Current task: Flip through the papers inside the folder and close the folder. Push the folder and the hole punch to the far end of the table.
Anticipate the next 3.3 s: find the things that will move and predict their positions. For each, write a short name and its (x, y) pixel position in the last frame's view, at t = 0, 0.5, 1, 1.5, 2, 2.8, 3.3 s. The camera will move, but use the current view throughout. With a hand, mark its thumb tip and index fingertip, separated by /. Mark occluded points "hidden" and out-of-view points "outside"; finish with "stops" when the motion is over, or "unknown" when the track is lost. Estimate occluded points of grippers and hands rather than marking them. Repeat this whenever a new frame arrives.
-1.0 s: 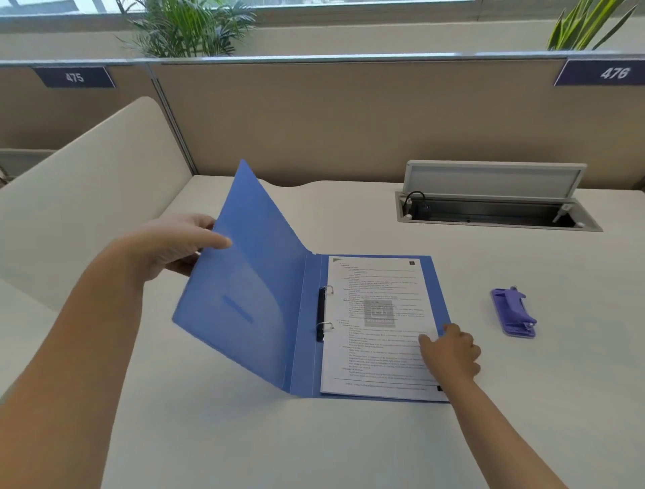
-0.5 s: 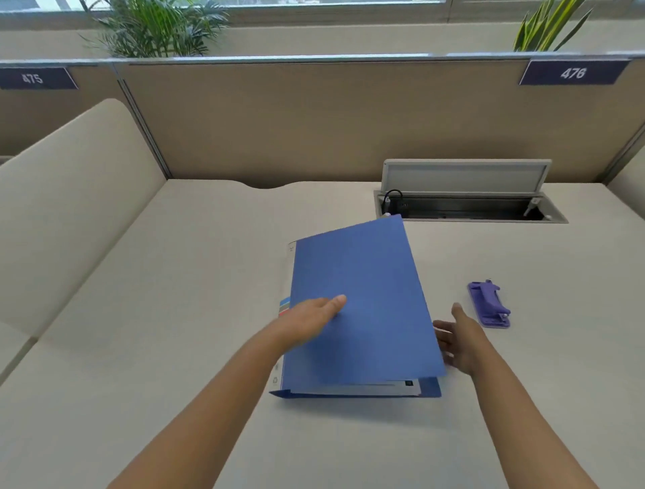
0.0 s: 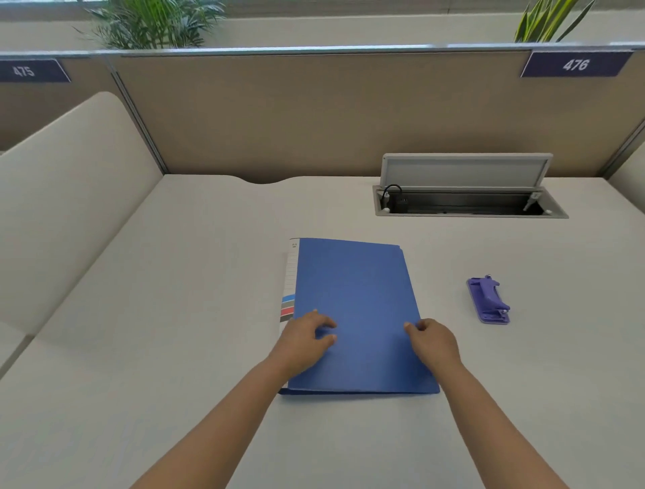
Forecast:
blue ring binder: (355, 316) (348, 311) (317, 255) (320, 209) stops
purple hole punch: (488, 299) (488, 299) (488, 299) (488, 299) (488, 299) (426, 255) (403, 235)
left hand: (332, 330)/(334, 319) (310, 324)/(305, 328) (284, 268)/(280, 269) (290, 229)/(267, 213) (305, 247)/(296, 227) (359, 328)/(345, 274) (359, 325)/(346, 268)
right hand: (411, 322)/(417, 327) (393, 324)/(411, 321) (379, 286)/(379, 290) (365, 244)/(374, 244) (434, 249)/(444, 238) (418, 249)/(434, 252) (389, 227)/(413, 231)

